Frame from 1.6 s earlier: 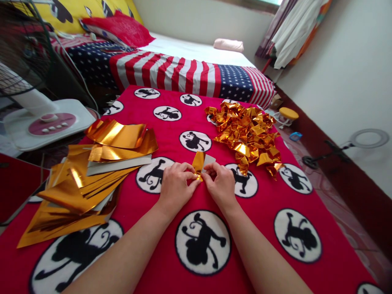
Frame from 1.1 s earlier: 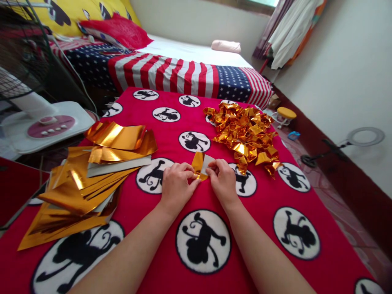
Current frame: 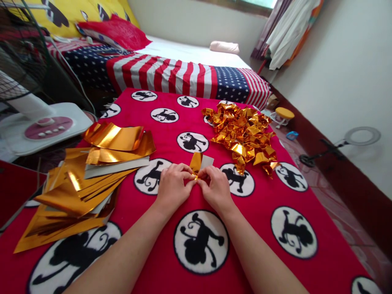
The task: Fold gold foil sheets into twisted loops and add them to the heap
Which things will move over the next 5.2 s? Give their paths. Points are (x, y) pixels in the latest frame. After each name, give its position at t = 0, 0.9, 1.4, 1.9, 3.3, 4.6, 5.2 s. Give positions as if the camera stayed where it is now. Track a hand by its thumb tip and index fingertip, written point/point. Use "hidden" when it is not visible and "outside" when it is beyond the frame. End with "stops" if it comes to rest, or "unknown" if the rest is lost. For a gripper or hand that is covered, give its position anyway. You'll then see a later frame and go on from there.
small folded gold foil sheet: (198, 166) (198, 161) (196, 169) (200, 181) (186, 179) (190, 178) (192, 176)
left hand: (194, 179)/(196, 181) (193, 179)/(196, 181) (194, 180)/(195, 178) (184, 172)/(188, 173) (181, 170)/(190, 170) (190, 175)/(193, 177) (186, 188)/(188, 191)
right hand: (200, 179)/(200, 179) (197, 170)/(190, 165) (200, 159)/(199, 153) (212, 180)/(215, 185) (196, 175)/(189, 168) (196, 188)/(190, 193) (190, 190)/(194, 191)

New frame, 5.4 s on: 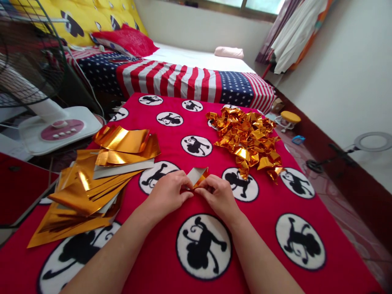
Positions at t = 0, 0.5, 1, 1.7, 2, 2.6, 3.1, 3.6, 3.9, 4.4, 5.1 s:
left hand: (190, 192)/(193, 192) (191, 189)/(188, 192) (191, 187)/(187, 192) (192, 185)/(195, 184) (194, 183)/(197, 181) (191, 184)/(196, 183) (181, 177)/(190, 179) (193, 187)/(195, 190) (193, 188)/(194, 191) (190, 183)/(190, 186) (189, 183)/(188, 185)
right hand: (198, 189)/(200, 192) (201, 185)/(203, 190) (200, 185)/(203, 189) (202, 184)/(203, 188) (203, 180)/(204, 184) (199, 187)/(194, 188) (204, 182)/(195, 189) (205, 183)/(197, 187) (202, 185)/(196, 187) stops

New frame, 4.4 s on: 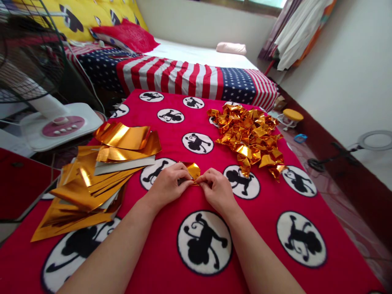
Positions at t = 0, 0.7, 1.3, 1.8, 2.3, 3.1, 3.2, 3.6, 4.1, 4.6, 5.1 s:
left hand: (192, 180)/(191, 183) (190, 180)/(189, 182) (192, 179)/(197, 175) (193, 179)/(197, 180) (191, 175)/(194, 174) (183, 177)/(186, 180) (182, 179)/(187, 181) (180, 184)/(188, 181) (183, 180)/(187, 180) (184, 173)/(185, 173) (185, 171)/(183, 170)
right hand: (203, 182)/(196, 183) (203, 182)/(198, 184) (203, 183)/(199, 182) (200, 181)/(198, 182) (202, 180)/(198, 181) (207, 177)/(198, 180) (206, 179)/(198, 181) (202, 182)/(197, 182) (201, 180)/(196, 183) (201, 173)/(200, 177) (200, 172)/(200, 175)

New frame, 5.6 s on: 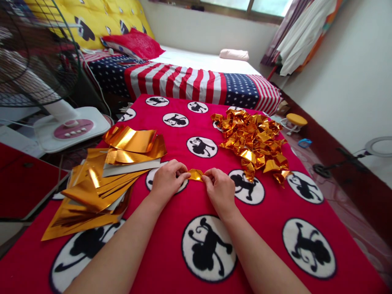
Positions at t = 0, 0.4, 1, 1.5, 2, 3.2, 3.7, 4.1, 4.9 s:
small folded gold foil sheet: (195, 175) (195, 174) (195, 172) (193, 177) (194, 177) (195, 167) (197, 168) (192, 166) (197, 165)
left hand: (189, 174)/(187, 173) (190, 173)/(185, 174) (190, 172)/(189, 170) (194, 174)/(194, 176) (194, 174)/(193, 178) (187, 166)/(184, 179) (196, 173)/(190, 181) (190, 171)/(185, 182) (185, 166)/(184, 172)

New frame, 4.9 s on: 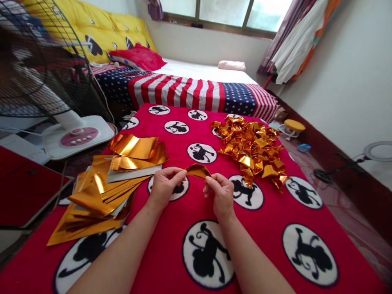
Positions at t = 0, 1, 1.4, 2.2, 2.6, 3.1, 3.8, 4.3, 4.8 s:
small folded gold foil sheet: (197, 171) (193, 173) (196, 171) (192, 172) (191, 172) (190, 173) (196, 174) (196, 181) (199, 181)
left hand: (186, 172)/(185, 178) (179, 167)/(180, 178) (182, 169)/(182, 179) (188, 171)/(188, 167) (185, 169)/(187, 166) (181, 170)/(187, 164) (189, 177)/(191, 170) (189, 180)/(193, 174) (192, 178)/(187, 184)
right hand: (208, 176)/(207, 186) (204, 178)/(201, 175) (207, 176)/(206, 177) (202, 179)/(198, 175) (202, 180)/(197, 175) (203, 180)/(197, 176) (200, 182)/(199, 173) (207, 181)/(202, 177) (208, 180)/(201, 177)

